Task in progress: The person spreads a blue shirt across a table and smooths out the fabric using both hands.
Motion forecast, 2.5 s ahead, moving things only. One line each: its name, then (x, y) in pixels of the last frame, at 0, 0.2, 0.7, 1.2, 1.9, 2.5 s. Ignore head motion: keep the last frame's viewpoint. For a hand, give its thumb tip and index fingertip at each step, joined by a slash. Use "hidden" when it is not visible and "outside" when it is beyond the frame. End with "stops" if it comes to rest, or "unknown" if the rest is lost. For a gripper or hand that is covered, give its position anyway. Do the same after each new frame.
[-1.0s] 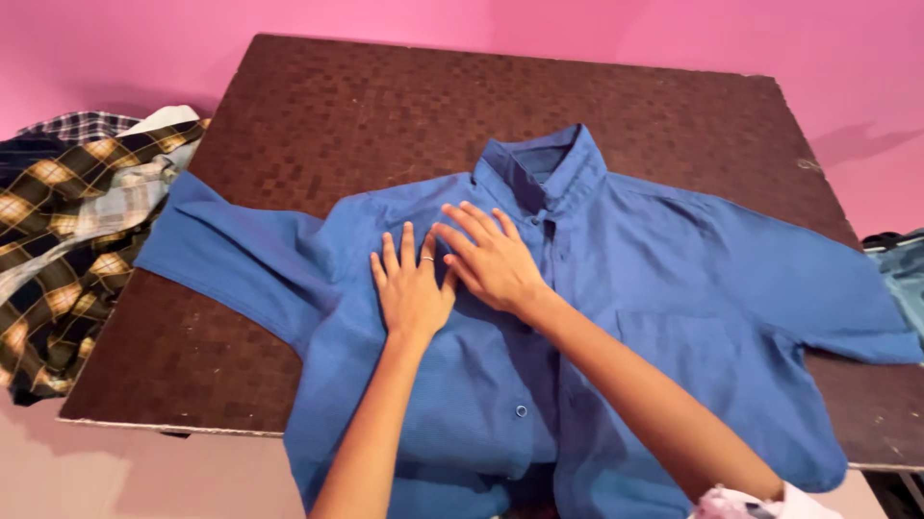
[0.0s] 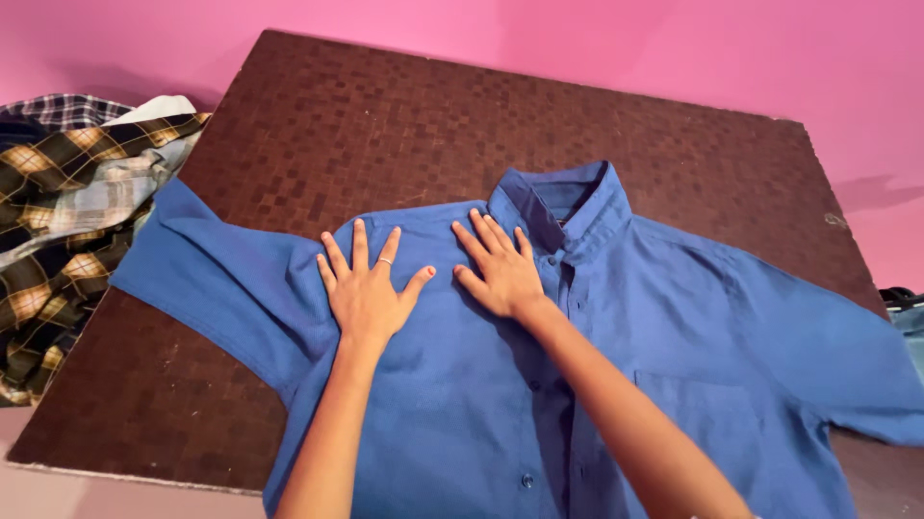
blue button-up shirt: (556, 386) (554, 386) (539, 382) (545, 354) (547, 360) (545, 343)
left hand: (431, 271)/(394, 228) (418, 273)/(378, 233) (538, 268)/(509, 223) (554, 257)/(533, 210) (560, 267)/(528, 220) (530, 233)/(529, 221)
right hand: (456, 271)/(458, 225) (513, 246)/(504, 234) (586, 269)/(584, 239) (575, 247)/(583, 215) (576, 254)/(579, 224) (553, 243)/(565, 227)

